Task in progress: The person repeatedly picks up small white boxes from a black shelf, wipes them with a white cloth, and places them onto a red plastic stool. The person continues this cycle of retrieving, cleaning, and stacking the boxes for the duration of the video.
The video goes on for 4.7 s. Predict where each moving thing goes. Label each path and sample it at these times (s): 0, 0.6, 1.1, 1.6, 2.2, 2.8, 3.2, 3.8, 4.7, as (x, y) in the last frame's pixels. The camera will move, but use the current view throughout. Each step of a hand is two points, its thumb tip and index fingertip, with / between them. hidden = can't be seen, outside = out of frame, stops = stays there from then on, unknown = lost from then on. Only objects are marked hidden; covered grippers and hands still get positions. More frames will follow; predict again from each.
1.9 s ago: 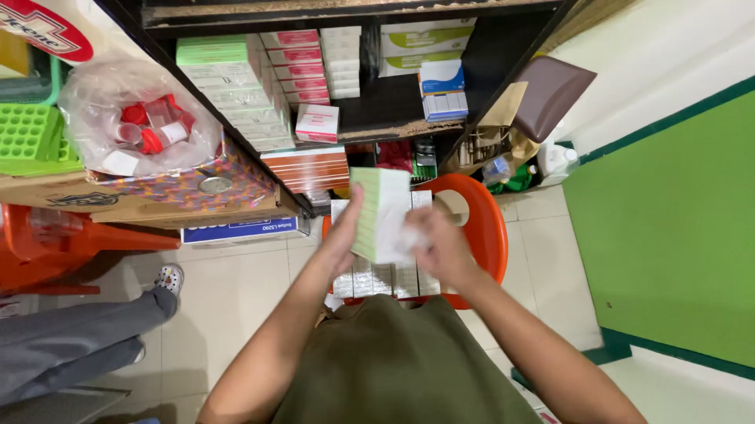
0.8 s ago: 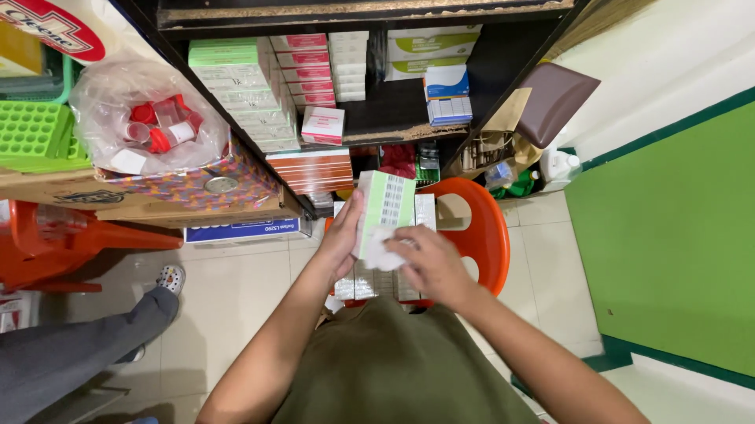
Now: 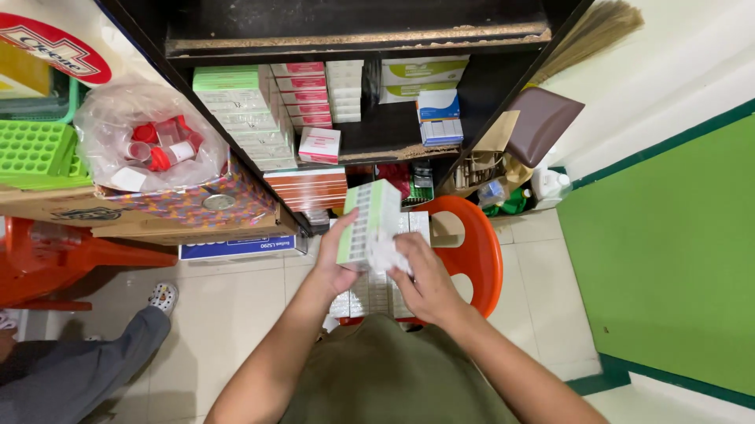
white wiping cloth: (388, 256) (401, 228) (381, 248) (414, 221) (398, 264) (364, 279) (360, 270) stops
white and green box pack: (369, 224) (371, 219) (371, 215) (384, 231) (338, 220) (321, 233) (480, 134) outside outside
left hand: (351, 216)/(366, 219) (355, 205)/(376, 213) (348, 201)/(370, 208) (387, 256)/(385, 209) (349, 246)/(324, 208) (283, 206)/(323, 200) (456, 131)/(460, 95) (566, 38)/outside outside
right hand: (387, 267)/(390, 250) (397, 241)/(406, 222) (388, 263)/(376, 239) (398, 228)/(406, 210) (386, 263)/(389, 244) (382, 268)/(383, 250) (460, 205)/(530, 160) (504, 20)/(568, 8) (468, 9)/outside

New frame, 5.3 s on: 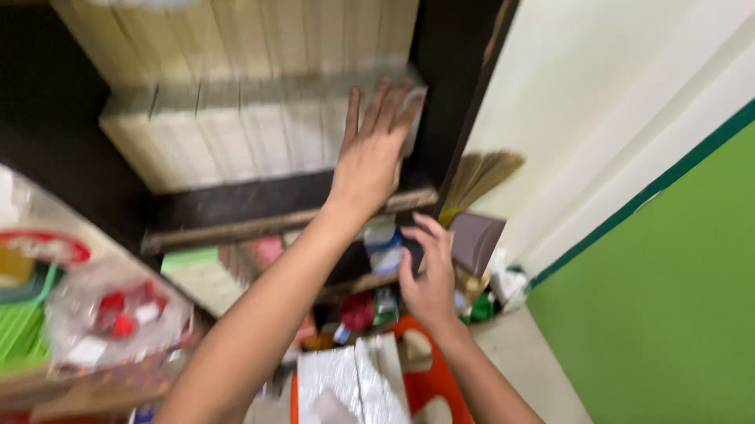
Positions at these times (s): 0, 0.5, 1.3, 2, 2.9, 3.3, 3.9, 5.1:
white wiping cloth: (333, 408) (333, 408) (340, 404) outside (307, 414) (314, 418) (351, 389) (351, 402)
white and green box pack: outside outside outside outside (324, 367) (328, 368) (336, 381) (336, 373)
left hand: (393, 145)/(413, 97) outside outside outside (300, 361)/(332, 368) (300, 360)/(334, 357) (311, 371)/(337, 369) (316, 357)/(342, 358)
right hand: (403, 255)/(405, 232) outside/(331, 417) (340, 413)/(342, 394) (404, 404)/(402, 412) outside/(307, 408) outside/(317, 411) (364, 397)/(359, 376) (374, 404)/(361, 376)

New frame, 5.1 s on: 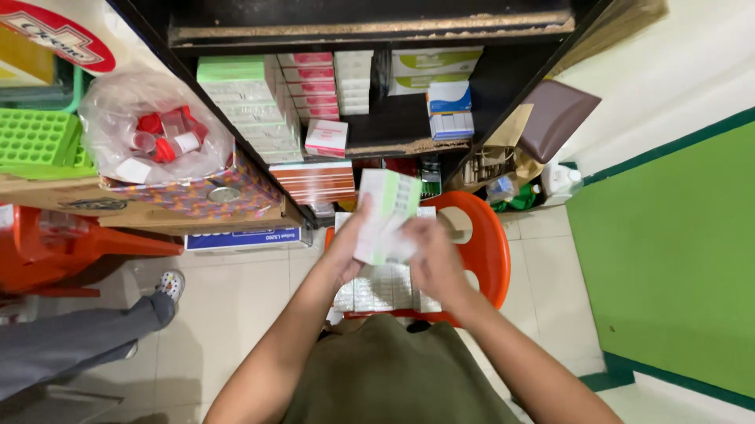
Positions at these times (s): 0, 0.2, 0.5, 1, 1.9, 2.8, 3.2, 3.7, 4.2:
white wiping cloth: (399, 244) (400, 196) (429, 193) (416, 194) (410, 246) (393, 249) (374, 261) (370, 271) (370, 271)
white and green box pack: (387, 214) (393, 226) (397, 229) (388, 233) (360, 199) (335, 207) (317, 235) (335, 211) outside
left hand: (364, 195)/(385, 204) (374, 203)/(386, 201) (391, 205)/(383, 194) (373, 208)/(395, 214) (336, 187)/(357, 189) (343, 229)/(322, 190) (290, 215)/(310, 196) (307, 185)/(313, 165) outside
right hand: (419, 251)/(411, 223) (402, 218)/(407, 193) (429, 209)/(434, 192) (414, 206)/(421, 184) (405, 258)/(398, 233) (381, 259)/(380, 236) (367, 293)/(375, 264) (347, 255)/(361, 195) outside

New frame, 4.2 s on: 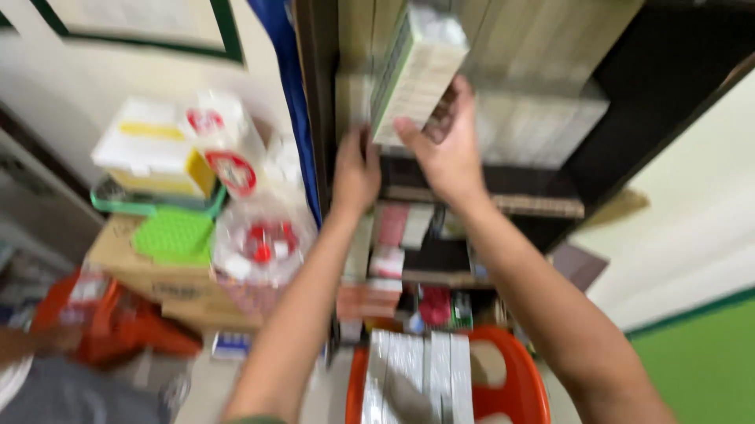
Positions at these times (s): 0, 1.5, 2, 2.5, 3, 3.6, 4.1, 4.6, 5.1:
white wiping cloth: (399, 397) (399, 397) (402, 389) outside outside (425, 380) (469, 344) (486, 352) (456, 329)
white and green box pack: (440, 363) (440, 363) (440, 363) (440, 363) (412, 364) (439, 366) (449, 365) stops
left hand: (372, 146)/(368, 128) (398, 324)/(405, 318) outside/(369, 416) (443, 359)/(427, 353) (403, 373)/(399, 365) (416, 353)/(422, 359) (429, 352)/(428, 350) (425, 350)/(424, 345) (429, 345)/(434, 341)
right hand: (401, 126)/(446, 75) (426, 419)/(420, 394) (401, 410)/(405, 388) outside (500, 422)/outside (436, 398)/(437, 373) (464, 348)/(476, 345) (480, 351)/(492, 340) (451, 337)/(460, 327)

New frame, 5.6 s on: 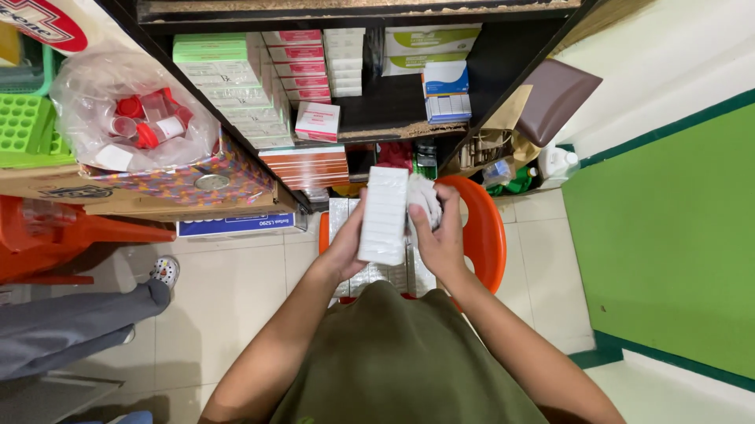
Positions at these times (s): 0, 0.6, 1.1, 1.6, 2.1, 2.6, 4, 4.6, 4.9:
white wiping cloth: (423, 201) (378, 214) (367, 239) (377, 228) (383, 198) (420, 188) (377, 263) stops
white and green box pack: (383, 216) (392, 211) (367, 205) (348, 190) (354, 194) (360, 200) (332, 192) outside outside
left hand: (363, 183)/(395, 200) (356, 209)/(369, 206) (350, 189)/(353, 177) (318, 174)/(344, 171) (329, 186)/(359, 187) (382, 224)/(345, 185) (296, 177)/(323, 161) outside outside
right hand: (413, 206)/(427, 189) (388, 232)/(387, 212) (382, 257)/(369, 239) (387, 238)/(380, 224) (381, 213)/(385, 195) (414, 182)/(420, 171) (365, 239)/(363, 193) outside outside

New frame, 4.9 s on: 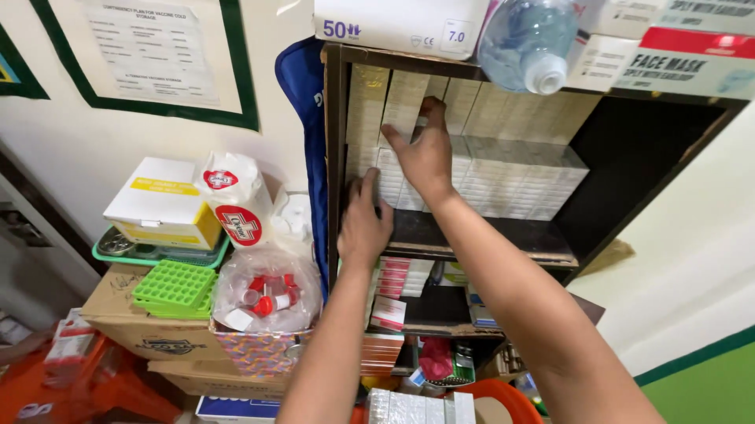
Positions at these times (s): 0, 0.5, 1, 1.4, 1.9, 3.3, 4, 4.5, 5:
white and green box pack: (403, 108) (395, 112) (386, 126) hidden hidden hidden hidden hidden hidden
white and green box pack: outside outside outside outside outside outside (441, 395) (436, 399) (437, 408)
left hand: (383, 206)/(377, 171) (373, 211)/(369, 174) (372, 202)/(375, 183) (394, 394)/(401, 409) outside (414, 423)/outside (415, 381)/(426, 387) (407, 371)/(397, 374) (414, 389)/(410, 375)
right hand: (381, 127)/(423, 102) (400, 136)/(416, 108) (471, 265)/(454, 253) outside outside outside outside outside outside

